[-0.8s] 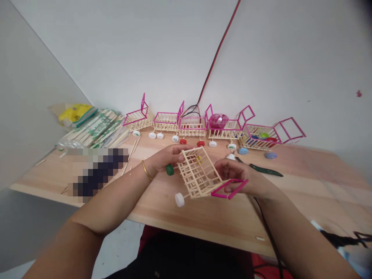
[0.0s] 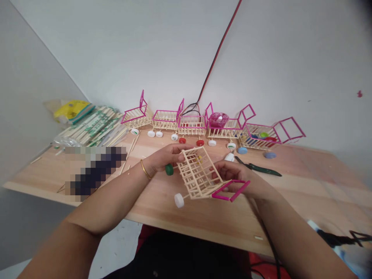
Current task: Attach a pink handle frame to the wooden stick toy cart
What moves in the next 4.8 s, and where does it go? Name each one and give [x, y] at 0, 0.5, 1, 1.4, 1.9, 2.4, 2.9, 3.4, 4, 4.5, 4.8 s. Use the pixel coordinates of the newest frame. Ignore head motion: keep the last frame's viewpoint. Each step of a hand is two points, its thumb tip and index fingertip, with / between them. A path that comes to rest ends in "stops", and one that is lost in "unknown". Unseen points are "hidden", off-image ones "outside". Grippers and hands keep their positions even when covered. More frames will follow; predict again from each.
wooden stick toy cart with pink handle: [199, 174] [202, 170] [209, 176] [212, 179] [213, 180] [213, 180] [214, 179] [202, 170] [197, 167] stops
left hand: [185, 159]/[198, 150] [189, 162]/[198, 147] [199, 183]/[206, 151] [208, 191]/[213, 156] [210, 195]/[217, 159] [210, 193]/[216, 158] [207, 187]/[212, 156] [187, 177]/[202, 143] stops
right hand: [220, 191]/[210, 173] [242, 181]/[218, 156] [230, 172]/[229, 162] [226, 177]/[229, 173] [223, 174]/[229, 175] [224, 173]/[229, 174] [236, 156]/[238, 165] [243, 148]/[244, 167] [238, 151]/[247, 170] [234, 151]/[239, 164] [232, 152]/[236, 163]

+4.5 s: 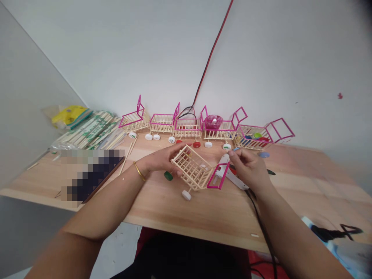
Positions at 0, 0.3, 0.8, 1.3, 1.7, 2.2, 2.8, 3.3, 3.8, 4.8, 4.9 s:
wooden stick toy cart with pink handle: [193, 167] [193, 167] [193, 167] [193, 167] [194, 167] [194, 168] [195, 168] [195, 168] [196, 170] [199, 161] [199, 160]
left hand: [183, 178]/[196, 146] [183, 178]/[196, 146] [183, 177]/[196, 147] [183, 177]/[196, 147] [184, 176]/[196, 149] [185, 176]/[196, 149] [185, 176]/[196, 149] [186, 177]/[196, 151] [186, 178]/[195, 158] [193, 173]/[193, 146] [193, 174]/[194, 145]
right hand: [228, 151]/[234, 164] [226, 153]/[231, 163] [230, 152]/[237, 166] [226, 153]/[231, 163] [226, 155]/[236, 168] [223, 155]/[229, 164] [223, 157]/[228, 165] [223, 158]/[229, 166] [223, 156]/[229, 166] [211, 176]/[212, 147] [212, 176]/[210, 149]

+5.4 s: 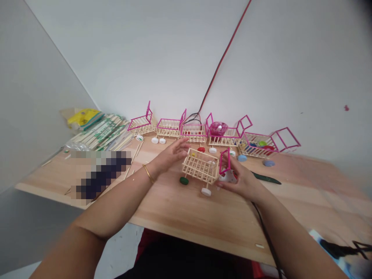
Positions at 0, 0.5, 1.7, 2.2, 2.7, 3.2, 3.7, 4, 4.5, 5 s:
left hand: [188, 154]/[190, 139] [185, 172]/[193, 145] [190, 183]/[199, 157] [191, 182]/[199, 158] [192, 180]/[200, 157] [193, 179]/[199, 156] [194, 175]/[199, 158] stops
right hand: [216, 182]/[218, 152] [212, 184]/[213, 156] [212, 184]/[210, 162] [214, 181]/[215, 154] [215, 181]/[216, 154] [215, 180]/[217, 152] [214, 181]/[215, 154] [215, 180]/[213, 158] stops

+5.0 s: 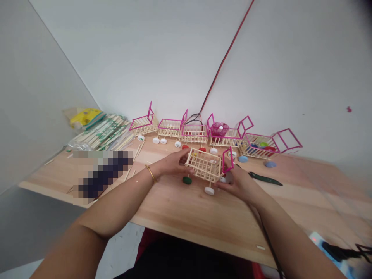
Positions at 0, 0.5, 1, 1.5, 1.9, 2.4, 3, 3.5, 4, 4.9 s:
wooden stick toy cart with pink handle: [205, 166] [205, 166] [205, 165] [204, 165] [203, 163] [206, 168] [206, 164] [204, 162] [200, 156] [209, 163]
left hand: [196, 175]/[199, 159] [196, 175]/[199, 159] [196, 176]/[198, 160] [196, 175]/[199, 159] [196, 172]/[197, 158] [194, 171]/[195, 158] [194, 173]/[187, 157] [192, 173]/[194, 146] [192, 164]/[190, 139] [196, 173]/[197, 143]
right hand: [215, 181]/[213, 160] [215, 180]/[212, 160] [215, 181]/[213, 161] [214, 181]/[211, 163] [217, 178]/[229, 148] [242, 163]/[244, 152] [229, 164]/[226, 154] [220, 175]/[222, 151] [254, 153]/[243, 150] [217, 178]/[221, 151]

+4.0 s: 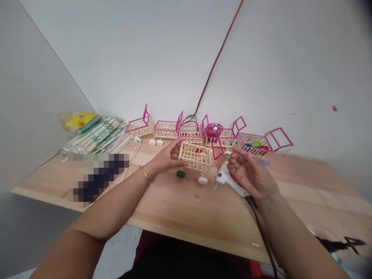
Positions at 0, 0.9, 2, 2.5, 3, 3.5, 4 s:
wooden stick toy cart with pink handle: [196, 157] [204, 163] [204, 161] [194, 162] [191, 161] stops
left hand: [188, 165]/[186, 140] [191, 174]/[193, 144] [191, 174]/[194, 144] [183, 152]/[180, 144] [179, 144]/[178, 140] [180, 146]/[179, 143] [183, 158]/[182, 142]
right hand: [246, 152]/[236, 149] [213, 177]/[216, 152] [214, 176]/[219, 149] [212, 177]/[209, 167] [211, 183]/[204, 178] [214, 183]/[225, 192] [223, 189]/[227, 194]

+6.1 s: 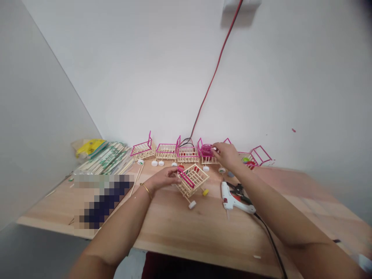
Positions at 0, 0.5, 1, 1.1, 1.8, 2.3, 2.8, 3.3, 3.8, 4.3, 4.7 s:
wooden stick toy cart with pink handle: [192, 181] [199, 180] [202, 180] [202, 181] [207, 186] [207, 187] [207, 186] [206, 186] [207, 189] [209, 192] [208, 192]
pink and white paintbrush: [212, 150] [221, 160] [221, 172] [222, 173] [214, 176] [215, 179] [219, 184] [221, 187] [220, 179] [221, 179] [227, 179]
left hand: [182, 182]/[186, 172] [188, 187]/[189, 181] [191, 182]/[192, 178] [191, 182]/[193, 178] [192, 184]/[197, 182] [193, 185]/[198, 182] [192, 184]/[197, 183] [192, 183]/[196, 182] [194, 185]/[199, 184] [196, 187]/[201, 186] [196, 187]/[201, 186]
right hand: [213, 149]/[212, 148] [224, 162]/[228, 165] [224, 172]/[224, 171] [224, 173]/[224, 173] [219, 177]/[218, 176] [219, 180]/[218, 178] [222, 183]/[221, 183] [223, 185]/[222, 187] [224, 179]/[224, 179] [225, 179]/[224, 179] [230, 180]/[230, 179]

